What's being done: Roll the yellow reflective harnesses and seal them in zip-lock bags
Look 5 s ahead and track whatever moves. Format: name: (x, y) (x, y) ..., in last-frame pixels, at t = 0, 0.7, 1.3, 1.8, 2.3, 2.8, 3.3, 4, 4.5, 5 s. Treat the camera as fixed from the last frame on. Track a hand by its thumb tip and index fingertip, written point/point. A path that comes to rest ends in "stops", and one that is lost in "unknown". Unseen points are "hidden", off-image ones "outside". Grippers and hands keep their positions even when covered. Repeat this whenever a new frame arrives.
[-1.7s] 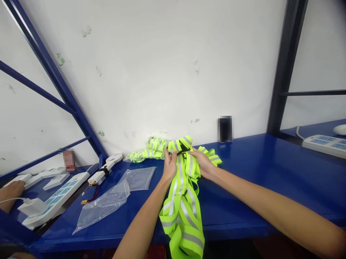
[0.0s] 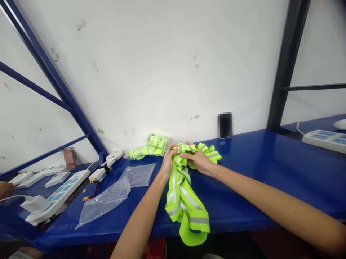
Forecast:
yellow reflective harness: (184, 186) (184, 175) (182, 173) (177, 171) (178, 166) (181, 163) (187, 155) (186, 150) (179, 154) (180, 162)
left hand: (179, 149)/(176, 147) (181, 153)/(174, 139) (193, 160)/(191, 149) (187, 166)/(186, 155) (183, 155)/(186, 153) (178, 159)/(178, 144) (184, 155)/(176, 142) (178, 155)/(182, 149) (174, 150)/(165, 134) (183, 160)/(183, 147)
right hand: (182, 154)/(185, 140) (186, 150)/(184, 145) (186, 149)/(182, 139) (191, 160)/(179, 156) (188, 151)/(186, 137) (183, 157)/(182, 141) (184, 146)/(189, 139) (200, 149)/(189, 143) (184, 158)/(180, 146) (182, 155)/(180, 152)

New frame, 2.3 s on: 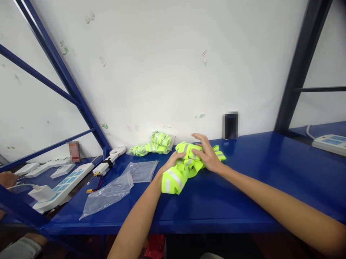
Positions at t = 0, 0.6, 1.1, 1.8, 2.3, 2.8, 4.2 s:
yellow reflective harness: (182, 164) (185, 161) (191, 153) (190, 148) (184, 151) (184, 160) (184, 166)
left hand: (188, 153)/(191, 151) (182, 157)/(182, 142) (188, 153)/(180, 140) (182, 152)/(186, 147) (179, 147)/(170, 131) (187, 158)/(187, 145) (183, 164)/(186, 157)
right hand: (192, 149)/(191, 135) (188, 155)/(187, 139) (189, 144)/(194, 137) (205, 148)/(194, 141) (188, 156)/(185, 144) (186, 153)/(184, 150) (186, 175)/(180, 155)

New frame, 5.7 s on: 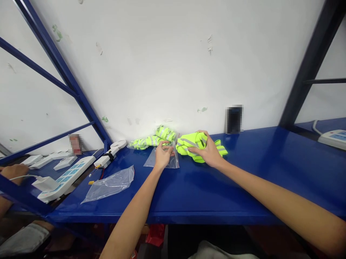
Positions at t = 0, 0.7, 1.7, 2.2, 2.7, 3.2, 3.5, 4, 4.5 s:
yellow reflective harness: (191, 144) (191, 145) (194, 144) (190, 147) (189, 150) (189, 152) (187, 152) (185, 151) (181, 152)
clear zip-lock bag: (162, 158) (172, 163) (162, 144) (168, 154) (165, 157) (166, 161) (165, 158) (168, 155) (166, 155)
left hand: (175, 147)/(169, 143) (179, 146)/(178, 142) (186, 157)/(182, 137) (188, 168)/(182, 138) (192, 166)/(186, 141) (192, 164)/(186, 145) (186, 164)/(184, 144) stops
right hand: (189, 148)/(196, 135) (189, 150)/(195, 135) (191, 146)/(197, 135) (188, 151)/(193, 137) (188, 153)/(193, 134) (189, 154)/(192, 142) (186, 159)/(188, 144) (181, 159)/(184, 144) (186, 159)/(182, 145)

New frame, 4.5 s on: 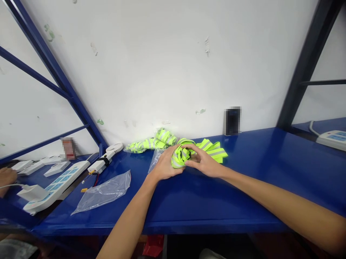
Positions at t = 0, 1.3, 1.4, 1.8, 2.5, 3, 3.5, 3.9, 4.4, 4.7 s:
yellow reflective harness: (181, 156) (181, 158) (182, 158) (184, 160) (183, 161) (182, 161) (171, 162) (172, 170) stops
clear zip-lock bag: (164, 160) (175, 159) (175, 159) (179, 161) (180, 162) (181, 163) (173, 164) (180, 170) (177, 168) (177, 169)
left hand: (183, 168)/(182, 146) (188, 167)/(184, 146) (190, 168)/(185, 146) (191, 170)/(189, 147) (190, 171)/(190, 148) (188, 169)/(189, 149) (205, 165)/(202, 151) (182, 151)/(187, 151) (183, 153)/(180, 156) (185, 150)/(184, 153)
right hand: (186, 163)/(181, 149) (188, 158)/(183, 160) (187, 158)/(184, 161) (185, 161)/(186, 162) (186, 158)/(191, 165) (183, 169)/(182, 164) (182, 168)/(182, 167) (185, 157)/(185, 164) (187, 151)/(186, 157) (186, 154)/(185, 158)

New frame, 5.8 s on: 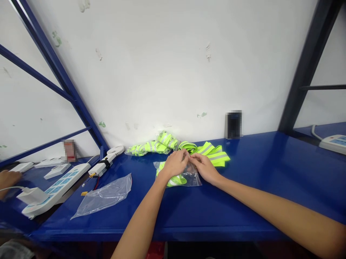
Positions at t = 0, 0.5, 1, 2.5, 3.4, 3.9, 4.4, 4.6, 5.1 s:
left hand: (188, 156)/(189, 159) (184, 156)/(190, 149) (185, 158)/(190, 154) (187, 154)/(186, 159) (188, 156)/(188, 161) (185, 156)/(182, 158) (186, 160)/(184, 155) (186, 160)/(185, 156) (186, 161)/(188, 154)
right hand: (189, 158)/(189, 161) (189, 157)/(189, 156) (191, 154)/(194, 161) (189, 163)/(190, 165) (188, 159)/(190, 165) (189, 165)/(189, 169) (187, 162)/(190, 169) (187, 163)/(190, 170) (187, 162)/(188, 167)

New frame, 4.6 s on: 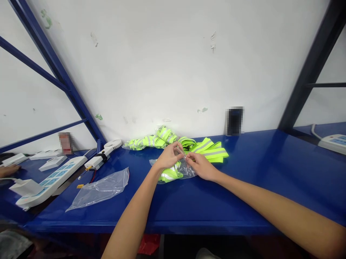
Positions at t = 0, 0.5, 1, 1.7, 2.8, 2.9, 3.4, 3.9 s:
yellow reflective harness: (170, 171) (171, 172) (169, 170) (172, 171) (168, 134) stops
clear zip-lock bag: (176, 169) (175, 170) (172, 168) (173, 169) (167, 132) stops
yellow reflective harness: (207, 150) (207, 150) (207, 150) (207, 150) (207, 150) (207, 150) (206, 152) (202, 160)
left hand: (184, 156)/(183, 151) (184, 156)/(186, 149) (179, 152)/(181, 147) (179, 150)/(182, 143) (164, 149)/(166, 140) (155, 149)/(152, 139) (186, 154)/(190, 152) (195, 166)/(198, 160)
right hand: (185, 158)/(188, 166) (185, 157)/(186, 162) (185, 160)/(187, 164) (185, 157)/(188, 163) (161, 118)/(161, 114) (164, 119)/(163, 114) (208, 151)/(211, 154) (209, 146)/(205, 145)

